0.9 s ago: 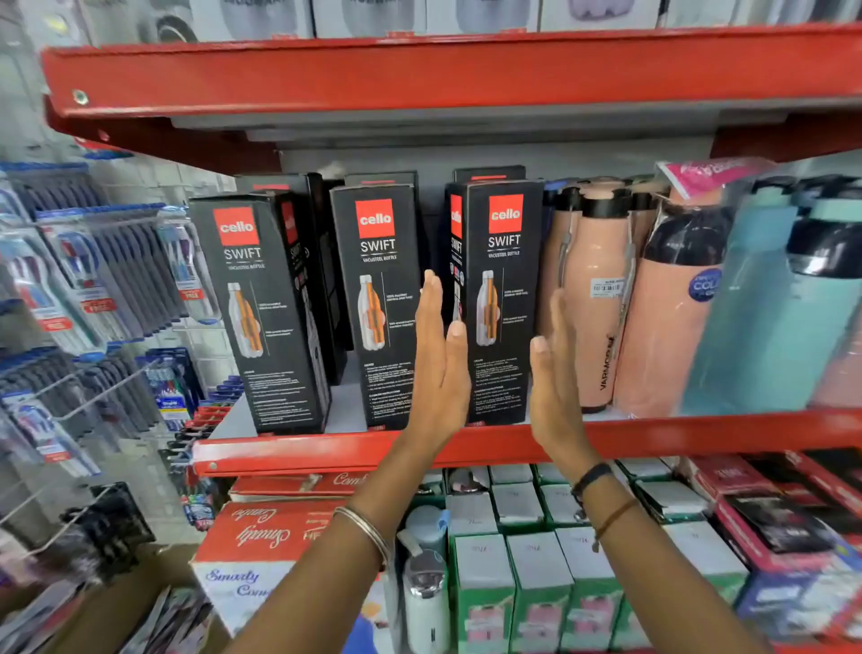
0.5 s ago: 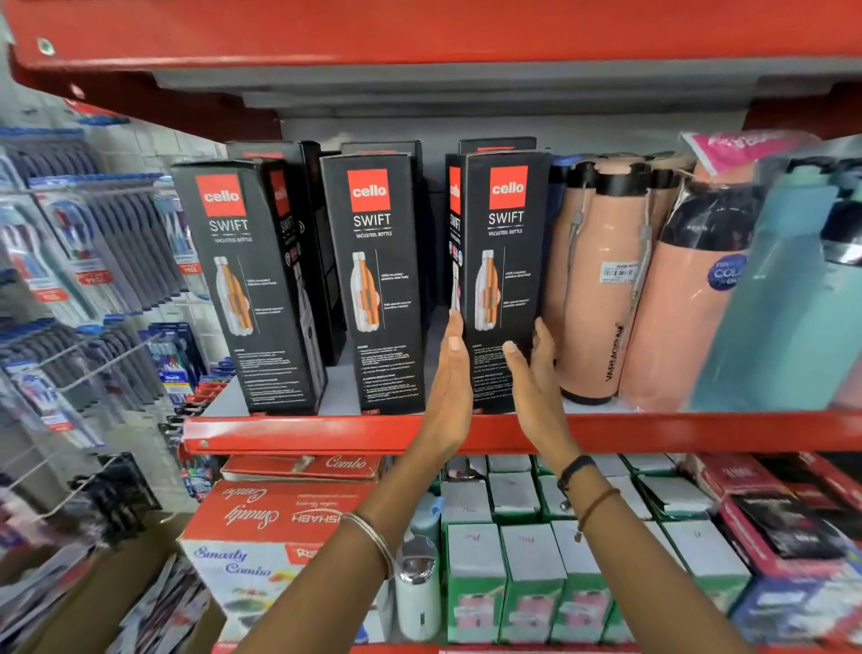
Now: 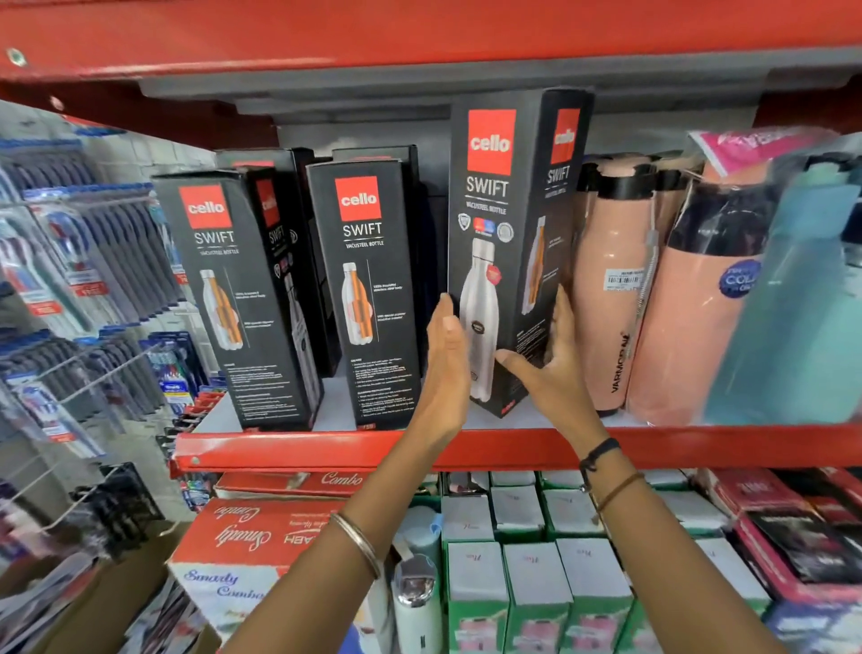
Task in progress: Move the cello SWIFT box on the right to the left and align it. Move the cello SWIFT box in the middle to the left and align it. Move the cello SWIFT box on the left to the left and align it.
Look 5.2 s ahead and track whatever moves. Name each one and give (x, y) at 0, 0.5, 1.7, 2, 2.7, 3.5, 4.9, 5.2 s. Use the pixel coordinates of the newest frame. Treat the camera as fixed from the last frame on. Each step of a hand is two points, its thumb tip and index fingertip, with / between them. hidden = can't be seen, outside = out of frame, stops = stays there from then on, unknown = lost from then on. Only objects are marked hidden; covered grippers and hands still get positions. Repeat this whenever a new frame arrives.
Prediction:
black cello SWIFT bottle box: (512, 253) (496, 283) (500, 290) stops
black cello SWIFT bottle box: (369, 295) (369, 295) (357, 262) (343, 257) (369, 295) stops
left hand: (463, 316)/(448, 288) (444, 335)/(460, 312) (287, 342)/(346, 309) (279, 315)/(303, 292) (315, 346)/(323, 320) (184, 354)/(215, 327) (163, 350)/(203, 324) (132, 367)/(188, 325)
right hand: (494, 351)/(554, 283) (514, 359)/(533, 310) (342, 360)/(424, 296) (353, 357)/(408, 291) (389, 379)/(410, 328) (246, 403)/(297, 339) (273, 374)/(298, 343) (272, 370)/(283, 350)

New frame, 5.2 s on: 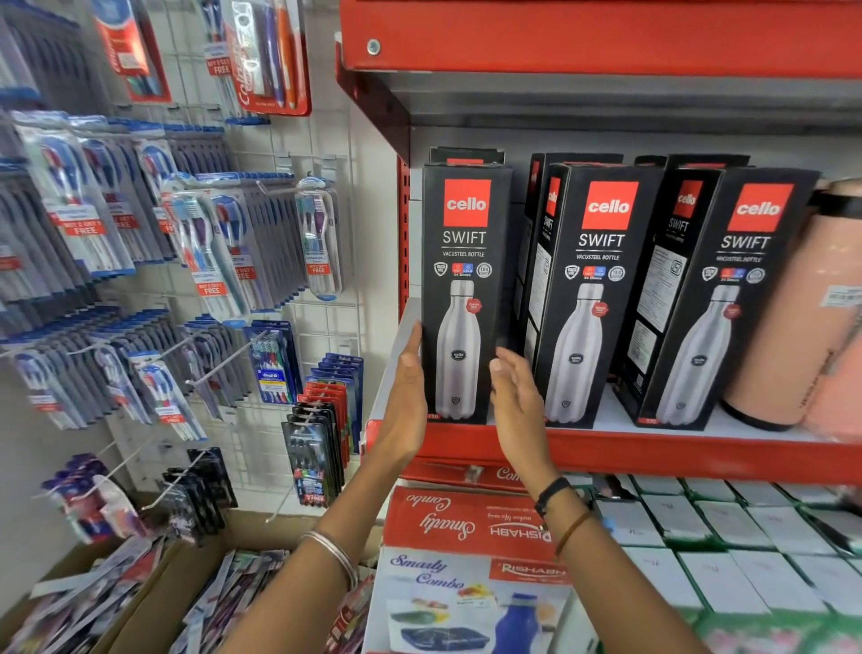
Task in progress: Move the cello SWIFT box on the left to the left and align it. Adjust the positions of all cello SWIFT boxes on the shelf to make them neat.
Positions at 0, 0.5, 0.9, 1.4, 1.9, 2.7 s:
black cello SWIFT bottle box: (717, 299) (717, 299) (717, 299) (717, 299) (717, 299) (744, 303)
black cello SWIFT bottle box: (586, 298) (586, 298) (586, 298) (595, 297) (604, 299) (604, 299)
left hand: (421, 350)/(424, 313) (417, 369)/(412, 327) (529, 383)/(527, 336) (536, 355)/(542, 327) (592, 377)/(575, 337) (755, 347)/(689, 318)
right hand: (492, 363)/(489, 344) (501, 377)/(489, 354) (619, 369)/(614, 336) (658, 368)/(612, 358) (706, 383)/(650, 367) outside/(751, 350)

